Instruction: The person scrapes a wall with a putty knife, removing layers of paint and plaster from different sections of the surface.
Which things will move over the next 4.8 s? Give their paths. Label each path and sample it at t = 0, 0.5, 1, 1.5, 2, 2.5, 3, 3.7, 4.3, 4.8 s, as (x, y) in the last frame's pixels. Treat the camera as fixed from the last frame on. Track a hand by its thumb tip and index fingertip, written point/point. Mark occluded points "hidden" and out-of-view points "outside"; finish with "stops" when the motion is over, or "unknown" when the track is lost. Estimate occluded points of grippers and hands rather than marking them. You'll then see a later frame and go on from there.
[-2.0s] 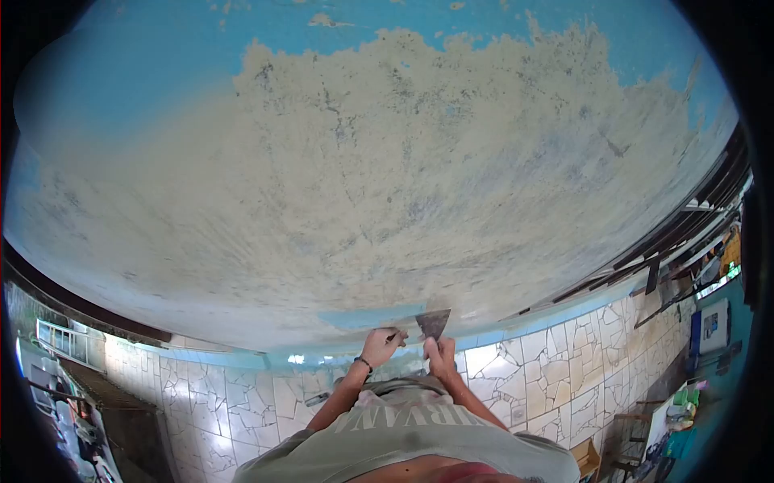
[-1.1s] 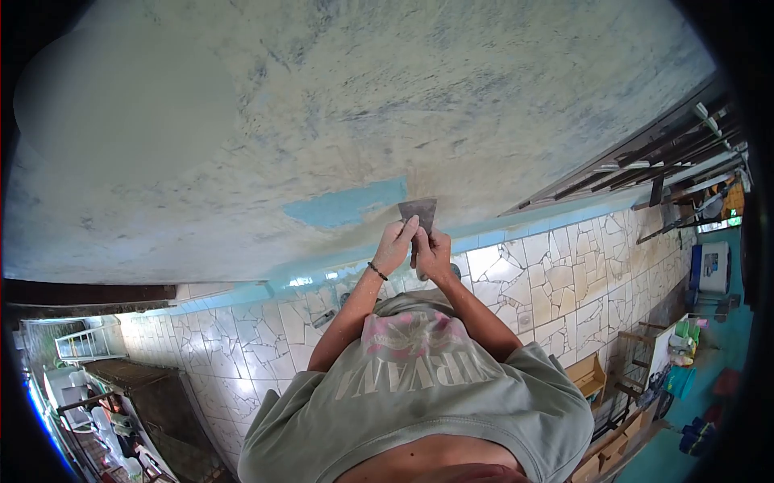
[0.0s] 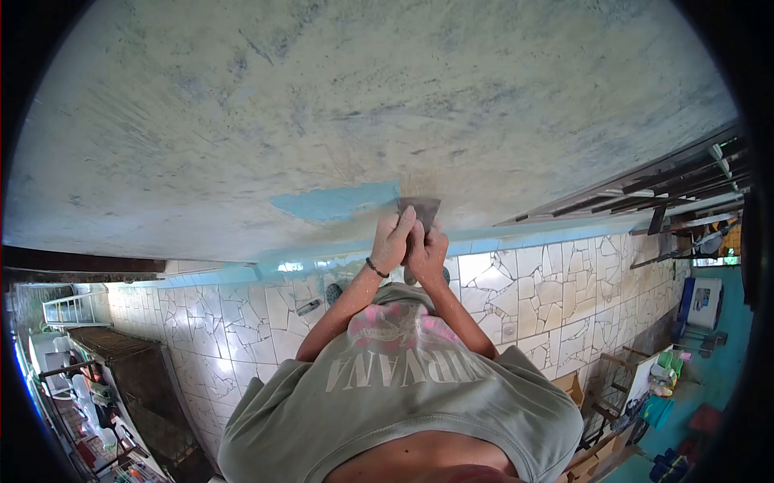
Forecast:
left hand: (411, 208)/(424, 233) (410, 215)/(425, 233) (407, 215)/(418, 236) (406, 216)/(413, 240) (407, 213)/(415, 238) (410, 202)/(415, 227) (407, 214)/(411, 236) (418, 187)/(422, 217) (406, 214)/(412, 239) (406, 211)/(412, 236)
right hand: (416, 223)/(410, 241) (417, 228)/(410, 244) (415, 227)/(409, 240) (412, 229)/(406, 242) (412, 230)/(407, 244) (414, 218)/(409, 230) (410, 230)/(406, 247) (421, 205)/(416, 220) (411, 231)/(406, 245) (411, 227)/(407, 244)

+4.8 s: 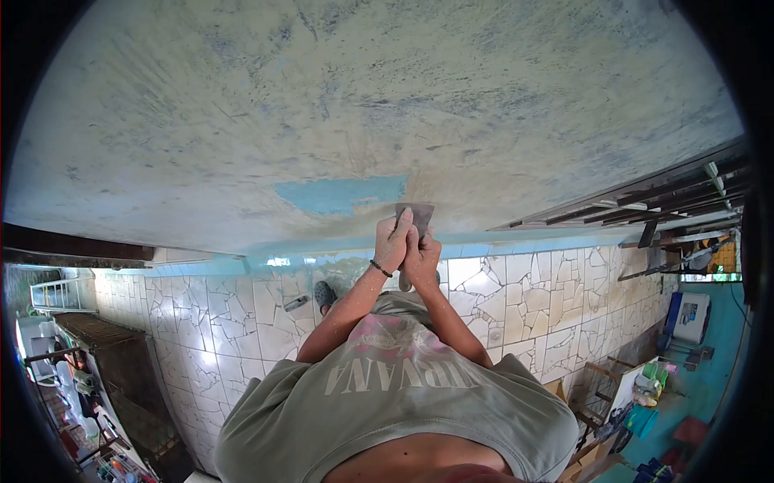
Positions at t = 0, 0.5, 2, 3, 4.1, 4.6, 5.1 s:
left hand: (407, 210)/(412, 235) (406, 205)/(410, 231) (407, 206)/(408, 231) (409, 205)/(409, 231) (417, 192)/(415, 225) (414, 200)/(416, 230) (414, 203)/(416, 231)

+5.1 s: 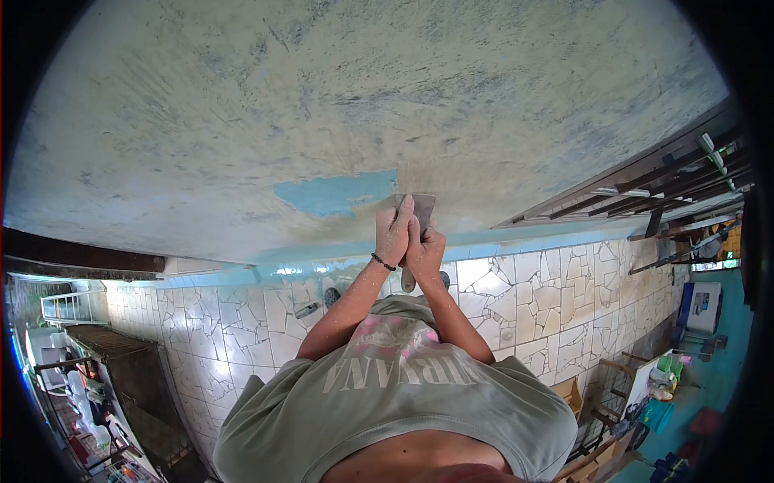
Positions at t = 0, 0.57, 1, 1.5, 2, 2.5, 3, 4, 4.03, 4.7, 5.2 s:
metal putty knife: (415, 220) (414, 202) (412, 211) (411, 213) (411, 207) (413, 204) (414, 212) (417, 201) (418, 200) (407, 223) (405, 226)
left hand: (408, 198)/(412, 226) (410, 176)/(412, 208) (405, 184)/(408, 219) (401, 189)/(410, 220) (396, 186)/(405, 214) (398, 178)/(410, 210) (399, 187)/(410, 216) (401, 172)/(411, 203) (401, 172)/(411, 203) (394, 203)/(400, 226) (392, 208)/(404, 223)
right hand: (412, 218)/(407, 241) (410, 201)/(406, 225) (409, 209)/(402, 234) (409, 210)/(404, 232) (408, 204)/(405, 223) (411, 197)/(406, 222) (412, 206)/(407, 226) (415, 191)/(409, 214) (415, 191)/(409, 214) (405, 213)/(402, 233) (403, 216)/(400, 235)

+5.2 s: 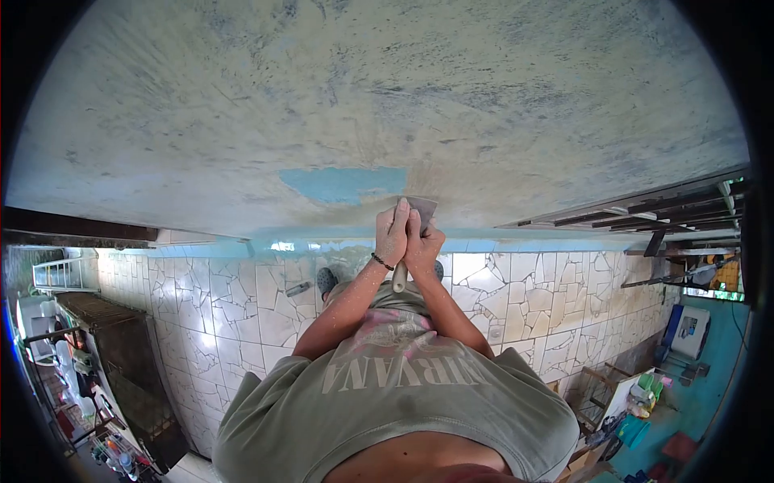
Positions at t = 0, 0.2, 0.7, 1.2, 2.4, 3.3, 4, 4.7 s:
right hand: (413, 212)/(407, 231) (416, 213)/(409, 233) (418, 199)/(412, 217) (416, 207)/(410, 226) (415, 206)/(409, 224) (416, 209)/(412, 222) stops

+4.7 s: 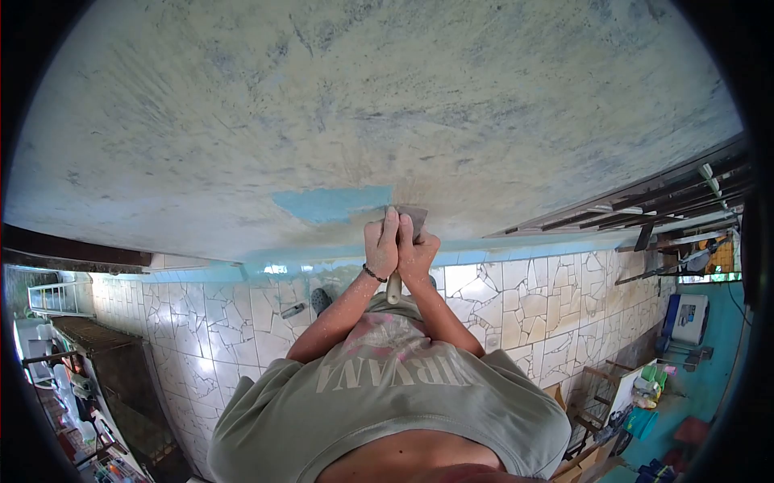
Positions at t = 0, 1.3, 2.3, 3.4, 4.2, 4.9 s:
metal putty knife: (404, 232) (403, 237) (412, 222) stops
left hand: (391, 212)/(404, 231) (395, 213)/(405, 235) (397, 194)/(401, 220) (395, 193)/(398, 220) stops
right hand: (403, 220)/(399, 230) (405, 222)/(399, 236) (409, 209)/(402, 226) (409, 206)/(401, 223) (415, 197)/(402, 220) (416, 200)/(400, 225)

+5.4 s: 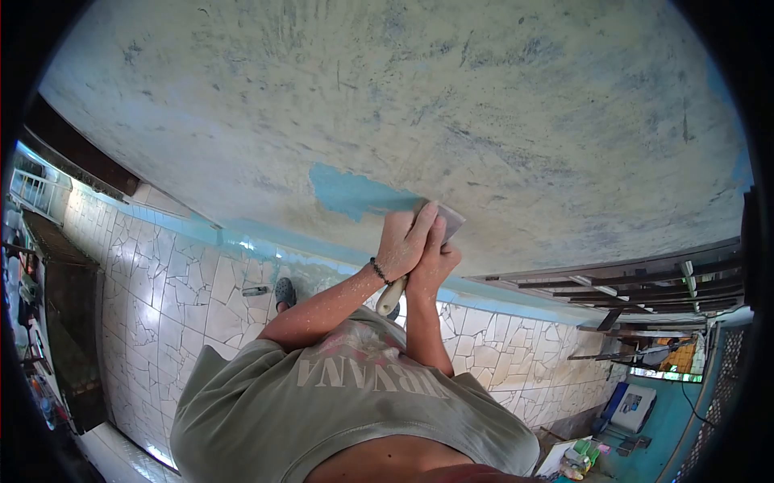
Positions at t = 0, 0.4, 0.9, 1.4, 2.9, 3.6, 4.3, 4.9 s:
metal putty knife: (429, 238) (424, 237) (427, 234) (427, 237) (421, 239) (419, 240) (402, 251) (407, 247)
left hand: (435, 204)/(426, 228) (427, 205)/(420, 232) (431, 201)/(422, 229) (431, 206)/(423, 231) (422, 210)/(414, 235) (422, 209)/(414, 238) (399, 239)/(399, 249) (406, 230)/(409, 245)
right hand: (440, 220)/(417, 236) (434, 220)/(412, 239) (437, 218)/(414, 236) (437, 221)/(414, 238) (428, 224)/(410, 243) (428, 225)/(408, 246) (405, 244)/(395, 257) (411, 237)/(400, 254)

